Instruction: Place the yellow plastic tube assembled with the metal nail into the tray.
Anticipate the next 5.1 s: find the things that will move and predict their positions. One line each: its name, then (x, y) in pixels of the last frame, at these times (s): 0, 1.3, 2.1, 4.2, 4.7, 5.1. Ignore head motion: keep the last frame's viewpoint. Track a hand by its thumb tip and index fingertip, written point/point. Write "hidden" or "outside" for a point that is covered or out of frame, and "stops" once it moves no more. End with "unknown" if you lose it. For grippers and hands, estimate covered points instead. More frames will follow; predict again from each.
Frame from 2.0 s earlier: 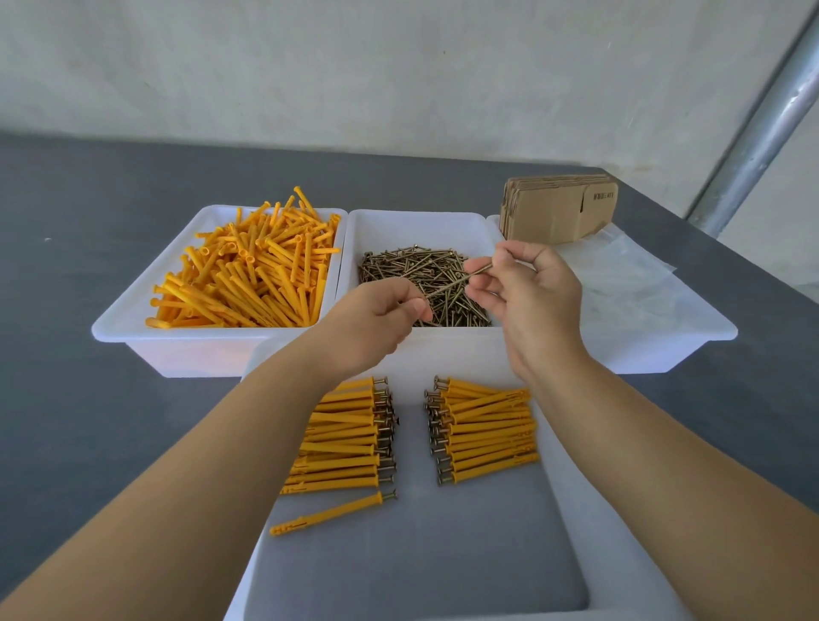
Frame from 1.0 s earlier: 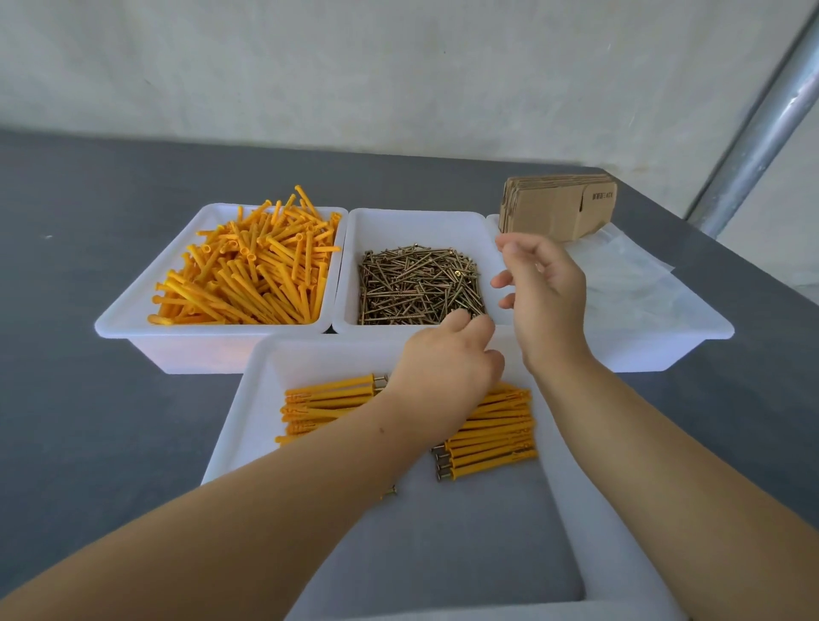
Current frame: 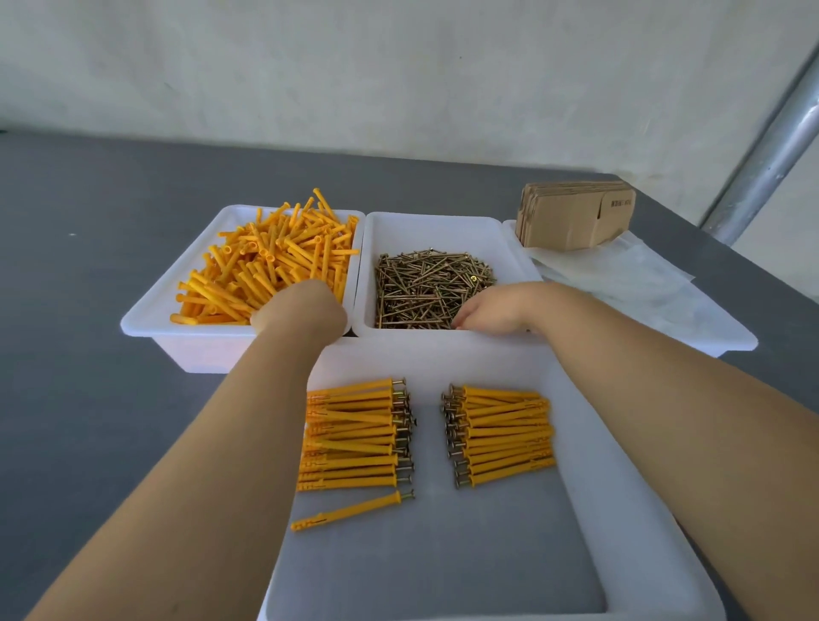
yellow plastic tube: hidden hidden (506, 361) (346, 446) stops
metal nail: hidden (494, 284) (458, 316) hidden hidden hidden
yellow plastic tube: hidden hidden hidden hidden (306, 222) (402, 254)
left hand: (319, 306)/(319, 319) (450, 308)/(470, 289) (475, 338)/(481, 329) (323, 303)/(317, 314) (319, 255)/(294, 214) (398, 289)/(410, 259)
right hand: (465, 329)/(458, 329) (534, 244)/(513, 247) (564, 243)/(540, 237) (466, 322)/(458, 321) (496, 270)/(496, 247) (466, 279)/(485, 243)

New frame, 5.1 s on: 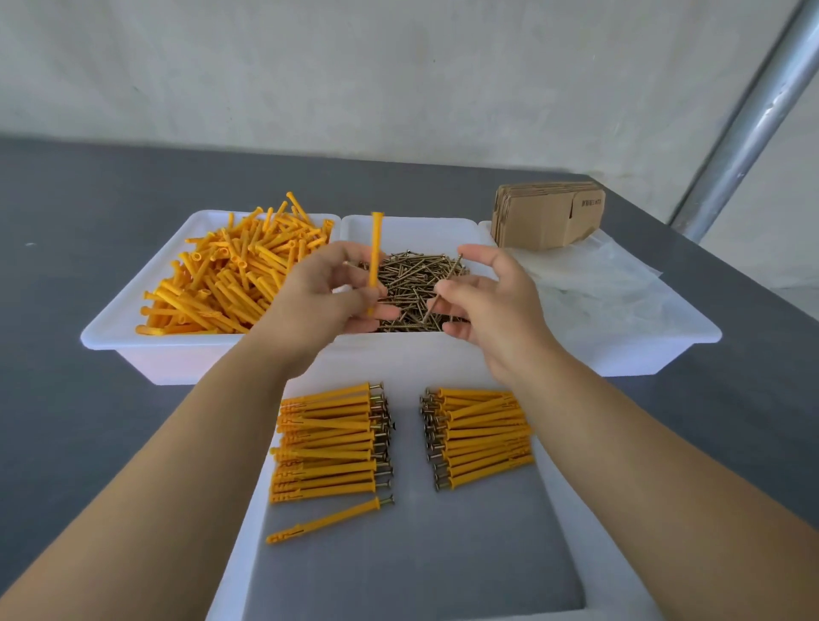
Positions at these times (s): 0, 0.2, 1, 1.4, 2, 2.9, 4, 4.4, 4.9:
yellow plastic tube: (375, 259) (404, 287) (401, 301) (402, 300) (440, 293) hidden (330, 446) stops
metal nail: (444, 287) (457, 278) (444, 283) (444, 282) (479, 265) hidden (374, 465) stops
yellow plastic tube: hidden hidden hidden hidden hidden hidden (317, 258) (355, 274) (408, 298)
metal nail: hidden hidden hidden hidden hidden hidden hidden (455, 270) (435, 294)
left hand: (372, 294)/(383, 263) (393, 321)/(401, 304) (377, 319)/(395, 307) (378, 321)/(396, 306) (413, 320)/(429, 302) (314, 281)/(305, 277) (304, 258)/(302, 249) (407, 258)/(415, 267) (410, 297)/(427, 301)
right hand: (440, 282)/(458, 246) (460, 270)/(478, 228) (476, 277)/(445, 267) (474, 278)/(444, 271) (451, 271)/(452, 225) (332, 415)/(334, 416) (454, 307)/(445, 310) (457, 261)/(463, 222) (457, 299)/(432, 284)

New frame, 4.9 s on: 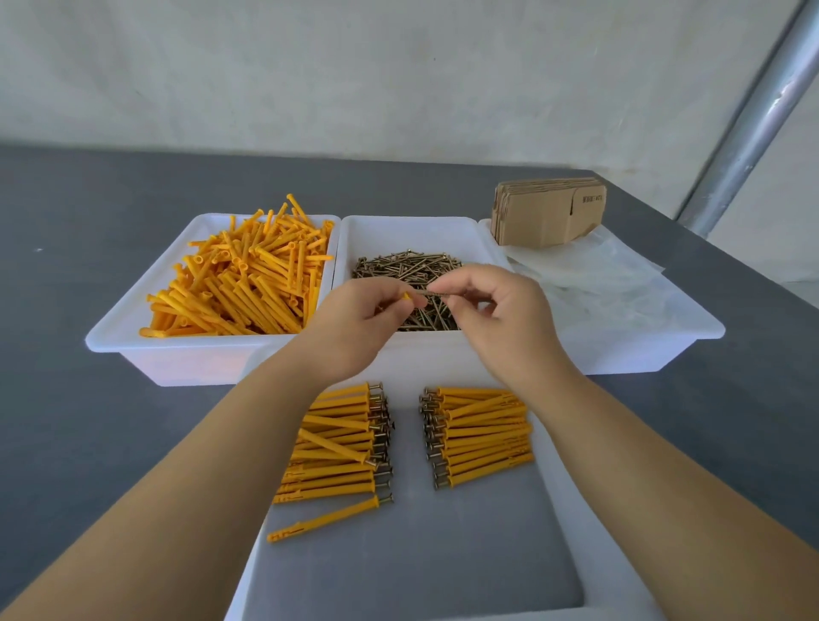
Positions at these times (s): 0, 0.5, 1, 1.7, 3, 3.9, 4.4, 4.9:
yellow plastic tube: (404, 297) (409, 317) (403, 330) (328, 448) stops
metal nail: (431, 293) (436, 312) (430, 325) (373, 458) (373, 458) hidden hidden hidden
metal nail: hidden hidden hidden hidden (450, 255) (437, 274) (428, 287) hidden
left hand: (407, 297)/(424, 301) (415, 315)/(404, 333) (403, 317)/(401, 275) (311, 293)/(309, 286) (305, 317)/(313, 311) (400, 279)/(431, 247) (406, 296)/(437, 258) (388, 283)/(371, 204)
right hand: (453, 298)/(428, 283) (440, 311)/(417, 284) (413, 325)/(401, 313) (354, 381)/(353, 367) (444, 272)/(435, 281) (466, 268)/(439, 268) (454, 277)/(428, 276) (402, 292)/(375, 260)

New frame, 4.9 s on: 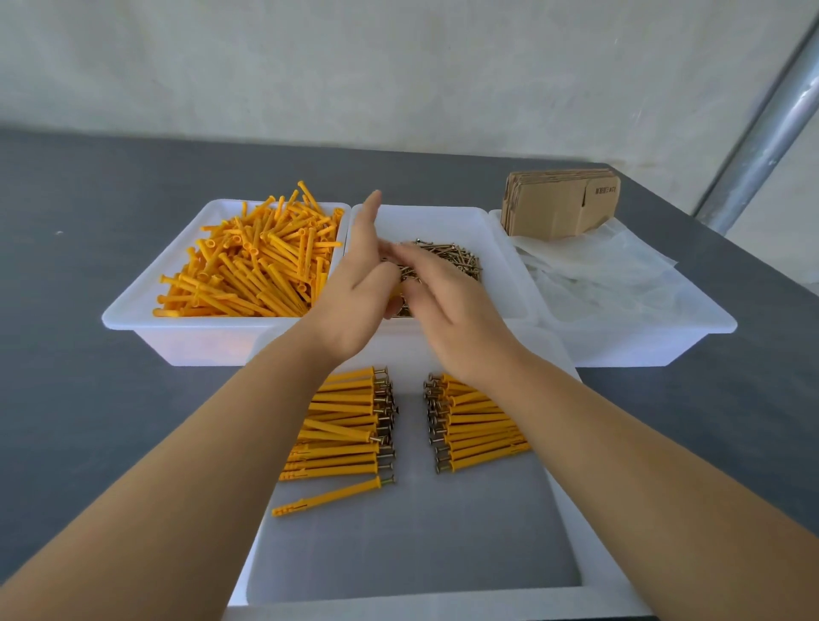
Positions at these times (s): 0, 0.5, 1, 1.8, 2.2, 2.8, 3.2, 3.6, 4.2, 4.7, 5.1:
yellow plastic tube: (395, 292) (334, 349) hidden hidden hidden hidden hidden hidden hidden hidden hidden
yellow plastic tube: hidden hidden hidden hidden (351, 246) (392, 239) (378, 251) (404, 272) (408, 289) (411, 303) (364, 344)
metal nail: hidden hidden hidden hidden hidden hidden (430, 243) (422, 281) hidden hidden hidden
left hand: (394, 267)/(380, 188) (292, 202)/(312, 238) (314, 283)/(310, 285) (308, 269)/(311, 291) (349, 243)/(353, 233) (395, 235)/(399, 259) (401, 244)/(378, 222) (407, 273)/(414, 263) (420, 314)/(430, 300) (418, 316)/(402, 272) (408, 333)/(402, 284)
right hand: (408, 276)/(383, 244) (376, 332)/(356, 323) (355, 416)/(347, 394) (443, 326)/(446, 323) (434, 318)/(442, 311) (448, 266)/(451, 269) (449, 242)/(437, 242) (430, 285)/(424, 278) (428, 305)/(418, 257) (417, 303)/(411, 292) (409, 333)/(406, 327)

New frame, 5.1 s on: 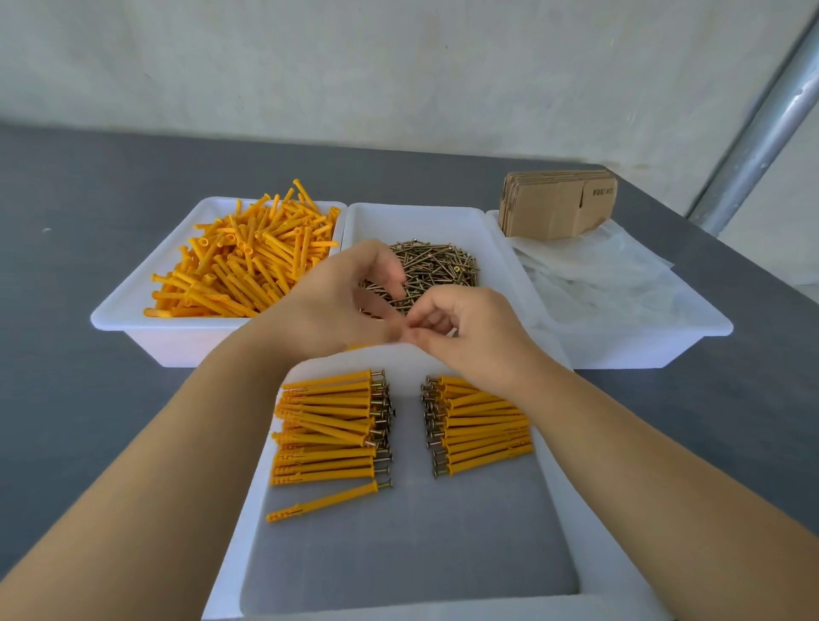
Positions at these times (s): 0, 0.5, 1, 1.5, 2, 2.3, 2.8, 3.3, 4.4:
yellow plastic tube: hidden hidden hidden hidden (326, 241) (368, 237) (399, 296) (410, 297) (332, 429)
metal nail: hidden hidden hidden hidden hidden (481, 288) (426, 292) hidden hidden
left hand: (406, 335)/(400, 285) (311, 250)/(310, 253) (335, 275)/(309, 299) (297, 278)/(300, 262) (330, 237)/(333, 231) (404, 253)/(370, 221) (419, 298)/(426, 288) (422, 297)/(439, 277) (301, 284)/(301, 276)
right hand: (407, 335)/(404, 329) (361, 396)/(358, 394) (384, 319)/(378, 322) (439, 319)/(444, 313) (439, 277)/(438, 286) (454, 240)/(444, 249) (431, 291)/(421, 279) (433, 285)/(435, 229) (344, 406)/(352, 388)

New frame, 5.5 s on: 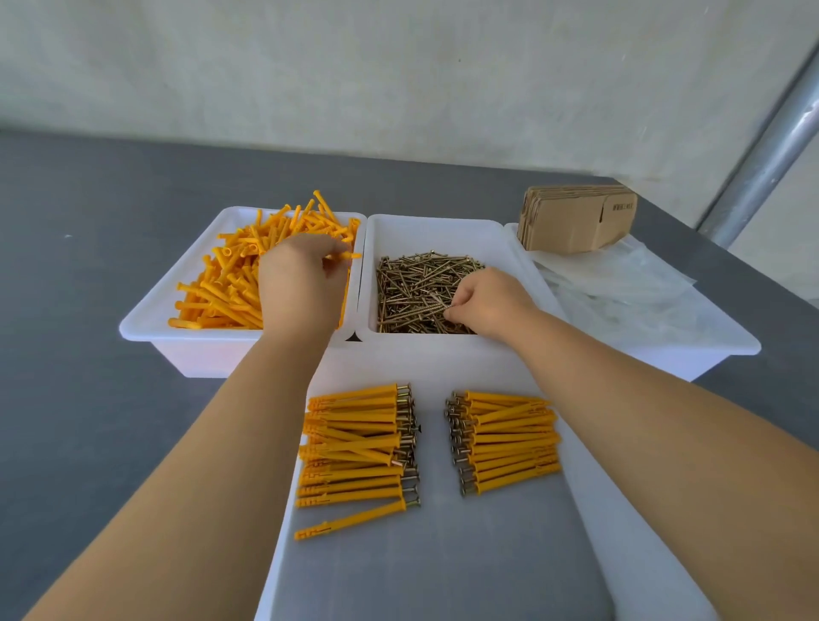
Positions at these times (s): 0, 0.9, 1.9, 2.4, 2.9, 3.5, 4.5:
yellow plastic tube: (343, 256) (438, 305) hidden hidden (413, 354) (340, 500) (345, 504)
metal nail: hidden (493, 310) (513, 286) (500, 282) hidden hidden (407, 482)
left hand: (336, 251)/(343, 242) (448, 278)/(446, 299) (472, 312)/(482, 338) (478, 307)/(484, 343) (431, 280)/(440, 335) (338, 279)/(336, 274) (297, 311)/(306, 289)
right hand: (444, 313)/(452, 318) (499, 302)/(504, 274) (528, 276)/(550, 230) (507, 281)/(520, 246) (442, 356)/(437, 343) (369, 488)/(385, 470) (441, 327)/(449, 326)

